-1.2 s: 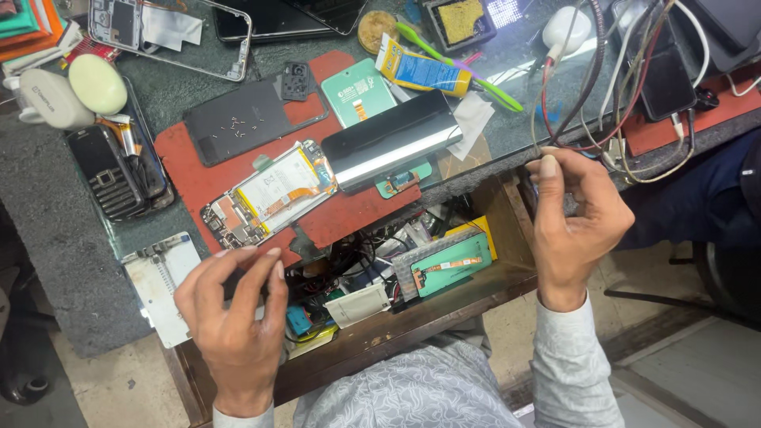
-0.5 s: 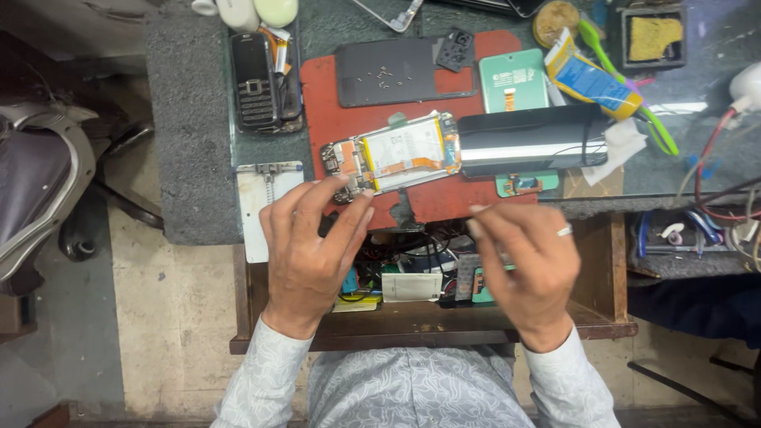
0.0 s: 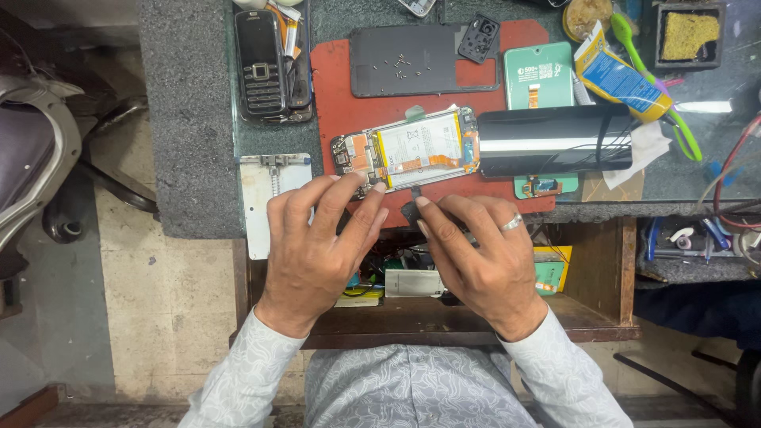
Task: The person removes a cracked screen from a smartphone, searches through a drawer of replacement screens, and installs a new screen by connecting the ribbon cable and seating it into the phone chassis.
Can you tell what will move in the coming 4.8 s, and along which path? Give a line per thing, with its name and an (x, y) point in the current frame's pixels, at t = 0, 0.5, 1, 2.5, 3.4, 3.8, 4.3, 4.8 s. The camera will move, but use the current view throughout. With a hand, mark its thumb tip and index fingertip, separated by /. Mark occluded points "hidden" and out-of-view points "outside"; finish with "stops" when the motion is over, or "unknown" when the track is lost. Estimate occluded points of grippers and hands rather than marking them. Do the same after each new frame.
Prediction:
right hand: (429, 225)/(423, 198) (427, 216)/(416, 186) (417, 216)/(405, 187) (400, 230)/(416, 186) (397, 227)/(409, 184) stops

